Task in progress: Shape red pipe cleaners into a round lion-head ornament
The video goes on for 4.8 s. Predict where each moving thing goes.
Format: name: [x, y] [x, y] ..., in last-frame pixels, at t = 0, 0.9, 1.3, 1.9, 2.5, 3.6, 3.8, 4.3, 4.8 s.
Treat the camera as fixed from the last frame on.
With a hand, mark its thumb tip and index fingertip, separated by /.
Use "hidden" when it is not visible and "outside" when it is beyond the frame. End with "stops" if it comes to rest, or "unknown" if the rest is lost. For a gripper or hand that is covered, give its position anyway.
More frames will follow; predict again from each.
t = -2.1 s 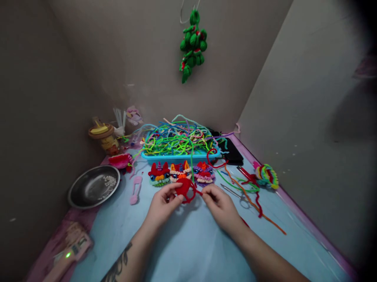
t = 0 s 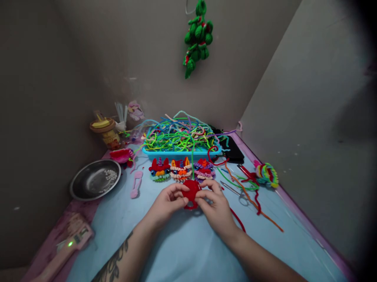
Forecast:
round red pipe-cleaner ornament: [191, 193] [190, 192] [189, 190] [188, 189] [189, 187] [192, 182] [192, 182] [189, 184] [189, 185]
left hand: [191, 200]/[188, 191] [189, 196]/[187, 191] [192, 200]/[186, 192] [192, 197]/[185, 191] [188, 195]/[188, 191] [193, 196]/[190, 182] [194, 197]/[192, 184] [190, 191]/[187, 183] [186, 190]/[184, 185]
right hand: [198, 197]/[195, 200] [198, 196]/[195, 200] [199, 196]/[194, 199] [199, 198]/[194, 199] [195, 196]/[195, 201] [198, 193]/[195, 196] [199, 193]/[197, 197] [198, 195]/[194, 195] [201, 192]/[198, 192]

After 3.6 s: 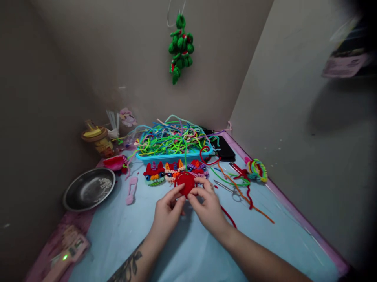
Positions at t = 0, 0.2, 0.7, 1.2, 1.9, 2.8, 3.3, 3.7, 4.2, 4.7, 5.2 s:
round red pipe-cleaner ornament: [186, 184] [185, 184] [182, 186] [182, 187] [172, 181] [177, 185] [184, 188] [183, 188] [179, 183] [182, 181] [184, 194]
left hand: [186, 197]/[184, 184] [187, 198]/[185, 186] [183, 193]/[180, 186] [180, 192]/[178, 187] [168, 185]/[164, 181] [173, 189]/[170, 185] [179, 194]/[176, 189] [180, 194]/[177, 189] [180, 193]/[176, 188] [180, 192]/[181, 187] [177, 191]/[174, 185]
right hand: [192, 194]/[188, 197] [192, 194]/[190, 198] [192, 195]/[187, 197] [194, 193]/[191, 193] [202, 184]/[200, 179] [209, 179]/[207, 182] [199, 185]/[198, 191] [191, 195]/[191, 194] [186, 208]/[178, 201] [187, 208]/[180, 205] [181, 264]/[162, 262]

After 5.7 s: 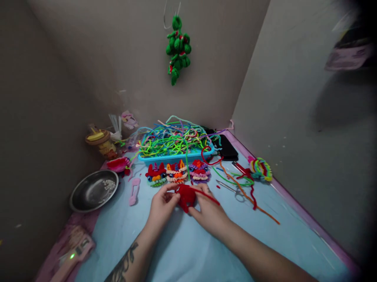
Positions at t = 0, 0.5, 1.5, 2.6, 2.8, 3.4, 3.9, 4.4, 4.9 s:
round red pipe-cleaner ornament: [186, 196] [189, 197] [187, 192] [185, 187] [184, 186] [185, 184] [186, 185] [181, 183] [182, 184]
left hand: [181, 194]/[178, 186] [183, 201]/[184, 187] [186, 197]/[184, 192] [186, 196]/[183, 192] [187, 196]/[184, 193] [188, 197]/[185, 193] [188, 197]/[186, 194] [182, 193]/[179, 189] [180, 191]/[176, 188]
right hand: [192, 207]/[187, 190] [199, 200]/[190, 188] [197, 193]/[195, 197] [194, 192]/[194, 195] [195, 191]/[193, 194] [193, 191]/[194, 188] [193, 190]/[193, 190] [191, 198]/[192, 188] [202, 187]/[201, 177]

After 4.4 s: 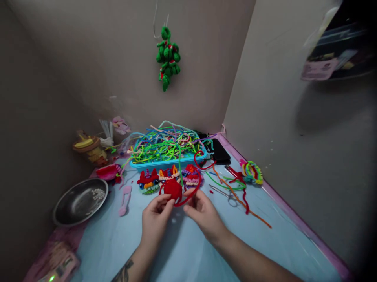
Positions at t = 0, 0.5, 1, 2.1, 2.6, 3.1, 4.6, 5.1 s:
round red pipe-cleaner ornament: [172, 190] [173, 191] [177, 193] [182, 198] [183, 194] [164, 190] [167, 194] [158, 187]
left hand: [173, 201]/[171, 197] [171, 199]/[168, 196] [178, 203]/[175, 199] [179, 207]/[177, 203] [173, 202]/[168, 191] [167, 204]/[163, 191] [161, 206]/[158, 198] [157, 194]/[152, 189]
right hand: [182, 206]/[184, 195] [192, 194]/[192, 184] [186, 198]/[187, 201] [192, 190]/[194, 194] [192, 189]/[196, 192] [173, 189]/[179, 193] [195, 180]/[190, 177] [196, 185]/[194, 187]

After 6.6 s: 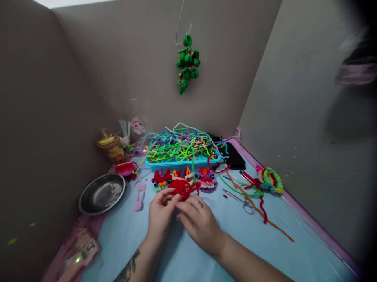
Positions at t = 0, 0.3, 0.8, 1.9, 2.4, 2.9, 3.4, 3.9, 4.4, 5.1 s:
round red pipe-cleaner ornament: [181, 189] [181, 190] [181, 189] [181, 191] [182, 192] [180, 191] [179, 190] [182, 191] [170, 185] [178, 186]
left hand: [180, 195]/[174, 190] [182, 197]/[177, 191] [181, 197]/[176, 192] [183, 199]/[181, 193] [184, 199]/[181, 193] [184, 199]/[180, 193] [183, 199]/[180, 193] [186, 200]/[184, 194] [173, 192]/[169, 186] [178, 195]/[175, 187]
right hand: [184, 213]/[176, 208] [178, 242]/[170, 252] [194, 196]/[193, 196] [189, 197]/[187, 200] [192, 196]/[190, 197] [193, 196]/[190, 196] [190, 196]/[186, 198] [190, 196]/[189, 201] [177, 218]/[169, 218] [185, 199]/[186, 191]

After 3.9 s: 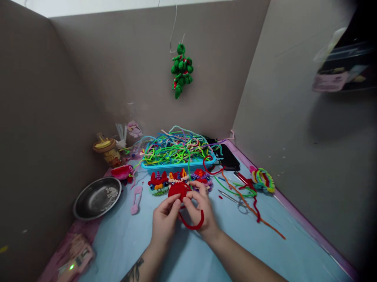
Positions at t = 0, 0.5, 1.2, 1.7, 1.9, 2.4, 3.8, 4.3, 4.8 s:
round red pipe-cleaner ornament: [178, 193] [166, 187] [174, 188] [180, 192] [184, 188] [181, 187] [175, 191] stops
left hand: [182, 201]/[181, 195] [170, 194]/[166, 188] [174, 197]/[172, 189] [180, 200]/[180, 194] [173, 197]/[172, 188] [181, 199]/[181, 197] [175, 197]/[173, 192] stops
right hand: [186, 197]/[185, 203] [174, 220]/[166, 220] [181, 201]/[182, 193] [185, 195]/[184, 197] [193, 188]/[192, 191] [190, 190]/[190, 189] unknown

